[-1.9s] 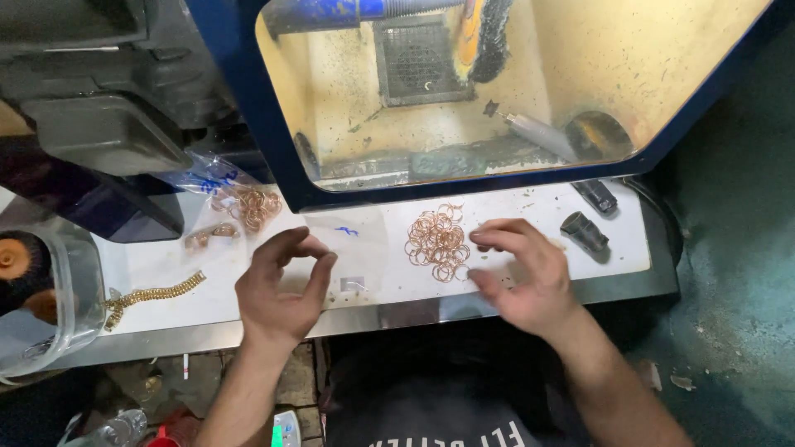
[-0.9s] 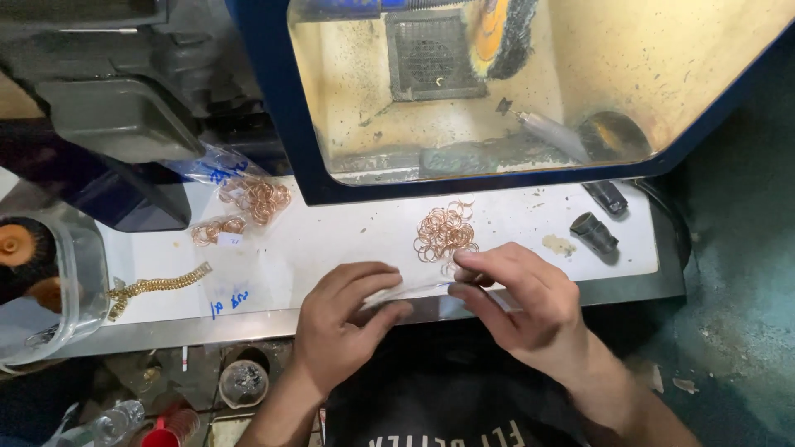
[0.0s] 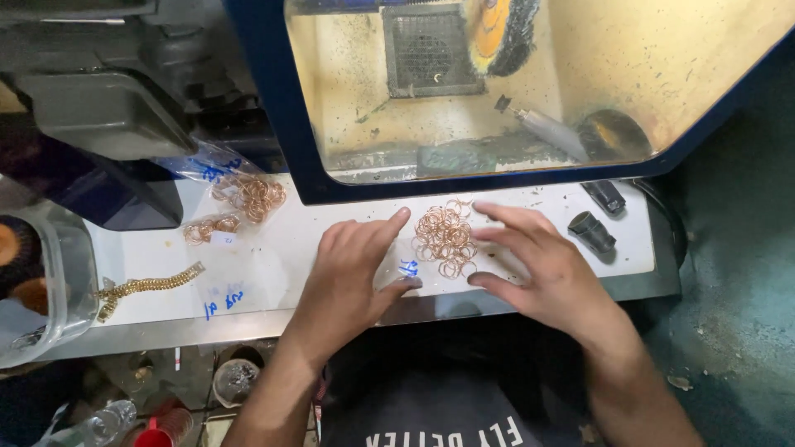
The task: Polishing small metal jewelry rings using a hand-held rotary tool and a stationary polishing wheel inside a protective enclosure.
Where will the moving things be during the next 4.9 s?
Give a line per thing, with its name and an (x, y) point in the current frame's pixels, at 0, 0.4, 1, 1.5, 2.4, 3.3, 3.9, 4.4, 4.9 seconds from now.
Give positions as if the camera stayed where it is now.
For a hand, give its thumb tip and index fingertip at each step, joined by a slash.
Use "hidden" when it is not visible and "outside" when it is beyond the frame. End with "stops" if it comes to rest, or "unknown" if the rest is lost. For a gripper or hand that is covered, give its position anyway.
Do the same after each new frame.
small clear plastic bag with blue marking: (393, 266) (392, 263) (387, 252) (386, 249) (386, 251) (390, 247) (389, 247) (388, 248) (368, 244)
left hand: (421, 293)/(405, 215) (425, 290)/(409, 215) (427, 268)/(410, 199) (419, 257)/(406, 198) (387, 267)/(408, 213) (412, 258)/(405, 198) (405, 259)/(398, 199) (406, 264)/(397, 197) (388, 255)/(341, 191)
right hand: (471, 282)/(475, 235) (448, 254)/(430, 226) (447, 247)/(435, 237) (440, 254)/(431, 233) (434, 237)/(424, 217) (444, 248)/(442, 219) (444, 265)/(438, 223) (417, 253)/(413, 219) (409, 274)/(398, 235)

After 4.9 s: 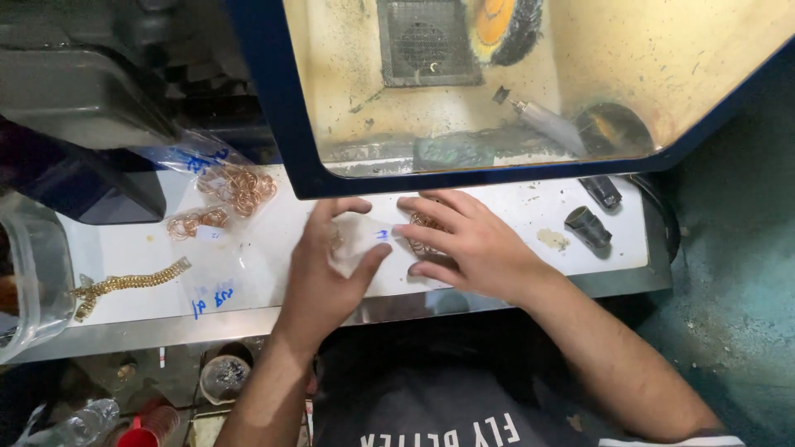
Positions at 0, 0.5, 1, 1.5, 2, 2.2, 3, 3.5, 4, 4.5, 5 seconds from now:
small clear plastic bag with blue marking: (365, 238) (381, 242) (386, 236) (383, 235) (384, 234) (384, 234) (389, 232) (388, 234) (387, 234) (382, 233) (377, 230)
pile of copper-colored rings: (429, 233) (447, 231) (462, 229) (447, 225) (441, 223) (444, 223) (439, 226) (444, 225) (437, 228) (455, 226) (432, 227)
left hand: (385, 250)/(336, 183) (415, 272)/(399, 190) (421, 255)/(400, 189) (421, 249)/(399, 188) (418, 249)/(398, 191) (421, 250)/(399, 188) (418, 248)/(397, 187) (426, 255)/(397, 192) (424, 256)/(398, 190) (402, 236)/(379, 186) (403, 239)/(372, 186)
right hand: (406, 269)/(396, 229) (437, 234)/(431, 233) (452, 216)/(442, 204) (429, 229)/(432, 222) (430, 230)/(439, 212) (435, 221)/(446, 205) (432, 214)/(431, 212) (444, 216)/(444, 215) (430, 219)/(423, 219) (462, 248)/(460, 205) (415, 243)/(410, 227)

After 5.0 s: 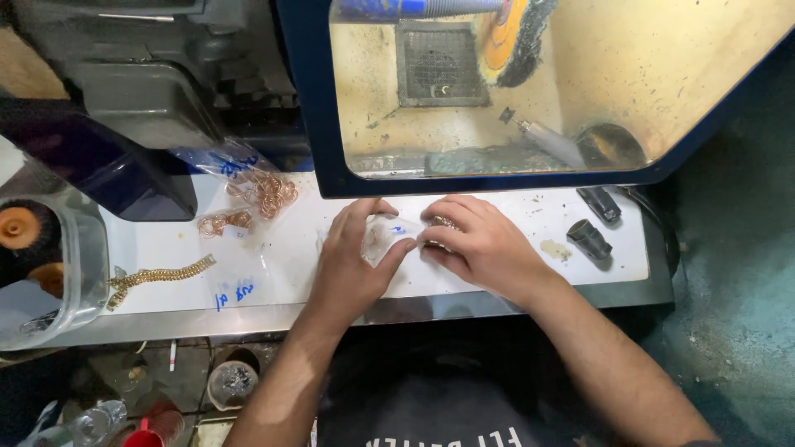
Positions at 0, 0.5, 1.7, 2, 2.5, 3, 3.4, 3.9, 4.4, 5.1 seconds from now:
pile of copper-colored rings: (439, 236) (458, 232) (442, 223) (442, 227) (439, 233) (438, 234) (435, 235) (416, 235) (406, 241) (435, 236)
left hand: (411, 246)/(384, 195) (401, 275)/(381, 196) (419, 263)/(401, 197) (419, 263)/(400, 199) (418, 262)/(399, 202) (416, 263)/(400, 199) (418, 262)/(402, 198) (418, 261)/(402, 195) (414, 263)/(402, 197) (411, 260)/(399, 194)
right hand: (422, 251)/(418, 236) (444, 251)/(432, 231) (434, 219)/(431, 199) (441, 229)/(431, 209) (453, 228)/(437, 222) (451, 233)/(438, 206) (439, 246)/(427, 212) (433, 238)/(432, 208) (422, 240)/(419, 217) (417, 257)/(409, 209)

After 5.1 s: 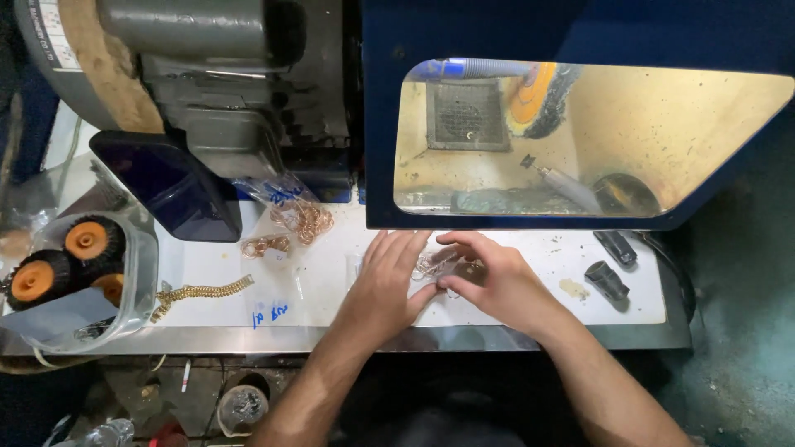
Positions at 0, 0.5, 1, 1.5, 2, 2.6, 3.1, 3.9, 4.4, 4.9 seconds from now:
small clear plastic bag with blue marking: (429, 264) (414, 266) (432, 274) (432, 268) (435, 270) (435, 270) (436, 267) (437, 268) (438, 269) (411, 253)
pile of copper-colored rings: (465, 264) (465, 264) (491, 269) (511, 272) (496, 268) (500, 272) (495, 265) (489, 268) (500, 264) (500, 268)
left hand: (437, 289)/(430, 226) (421, 270)/(417, 228) (432, 279)/(423, 230) (433, 311)/(432, 233) (462, 310)/(443, 231) (449, 285)/(438, 231) (450, 284)/(444, 231) (455, 289)/(447, 235) (442, 285)/(445, 239) (387, 241)/(408, 242)
right hand: (445, 286)/(440, 240) (451, 281)/(442, 268) (454, 302)/(457, 243) (522, 313)/(499, 263) (508, 268)/(498, 261) (501, 267)/(486, 257) (485, 258)/(476, 246) (491, 264)/(495, 239) (509, 265)/(515, 249) (448, 292)/(441, 264)

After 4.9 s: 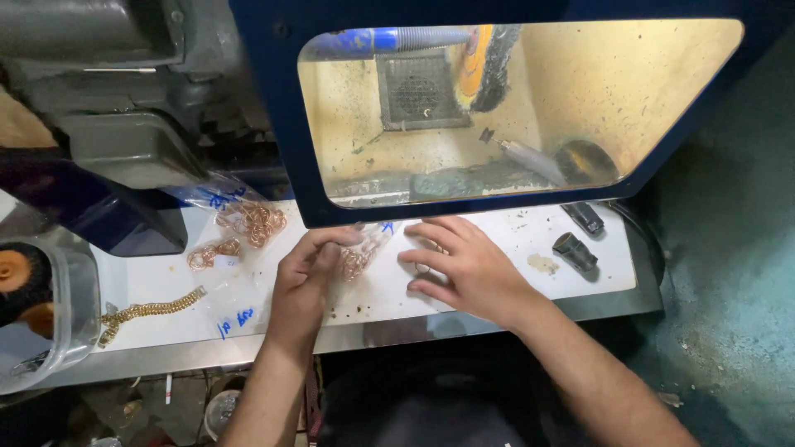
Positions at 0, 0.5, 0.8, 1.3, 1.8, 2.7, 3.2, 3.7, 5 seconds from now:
small clear plastic bag with blue marking: (360, 251) (398, 260) (399, 255) (410, 254) (399, 257) (391, 249) (410, 254) (415, 247) (417, 251)
pile of copper-colored rings: (459, 255) (460, 258) (459, 253) (463, 248) (441, 242) (470, 248) (464, 245) (473, 245) (452, 243)
left hand: (331, 242)/(357, 240) (416, 291)/(396, 228) (419, 275)/(443, 243) (422, 263)/(436, 261) (431, 260)/(433, 253) (388, 263)/(384, 256) (435, 268)/(442, 235) (411, 267)/(420, 222) (420, 273)/(422, 270)
right hand: (408, 285)/(399, 257) (471, 280)/(447, 259) (471, 252)/(463, 246) (464, 251)/(456, 230) (443, 247)/(439, 222) (475, 273)/(475, 218) (461, 249)/(455, 240) (471, 256)/(464, 242) (456, 244)/(454, 235)

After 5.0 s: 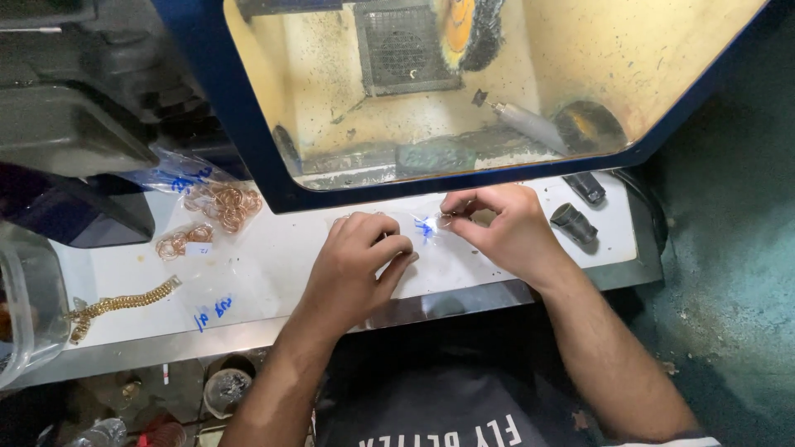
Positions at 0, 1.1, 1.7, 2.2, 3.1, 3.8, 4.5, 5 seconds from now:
small clear plastic bag with blue marking: (405, 231) (401, 235) (395, 237) (424, 248) (415, 262) (252, 174) (249, 184) (249, 184)
pile of copper-colored rings: (443, 221) (373, 253) (381, 246) (391, 257) (411, 280) (266, 203) stops
large clear bag of copper rings: (219, 199) (219, 199) (219, 199) (219, 199) (219, 199) (219, 199) (244, 230) (273, 247)
left hand: (410, 254)/(412, 251) (404, 249)/(401, 232) (404, 259)/(400, 207) (426, 263)/(434, 195) (412, 280)/(405, 266) (254, 318)/(227, 292) (273, 316)/(261, 304) (253, 324)/(249, 310)
right hand: (447, 221)/(445, 212) (485, 246)/(485, 231) (437, 237)/(416, 219) (442, 245)/(426, 235) (420, 274)/(426, 255) (304, 181)/(303, 194) (283, 262)/(250, 245) (314, 278)/(293, 241)

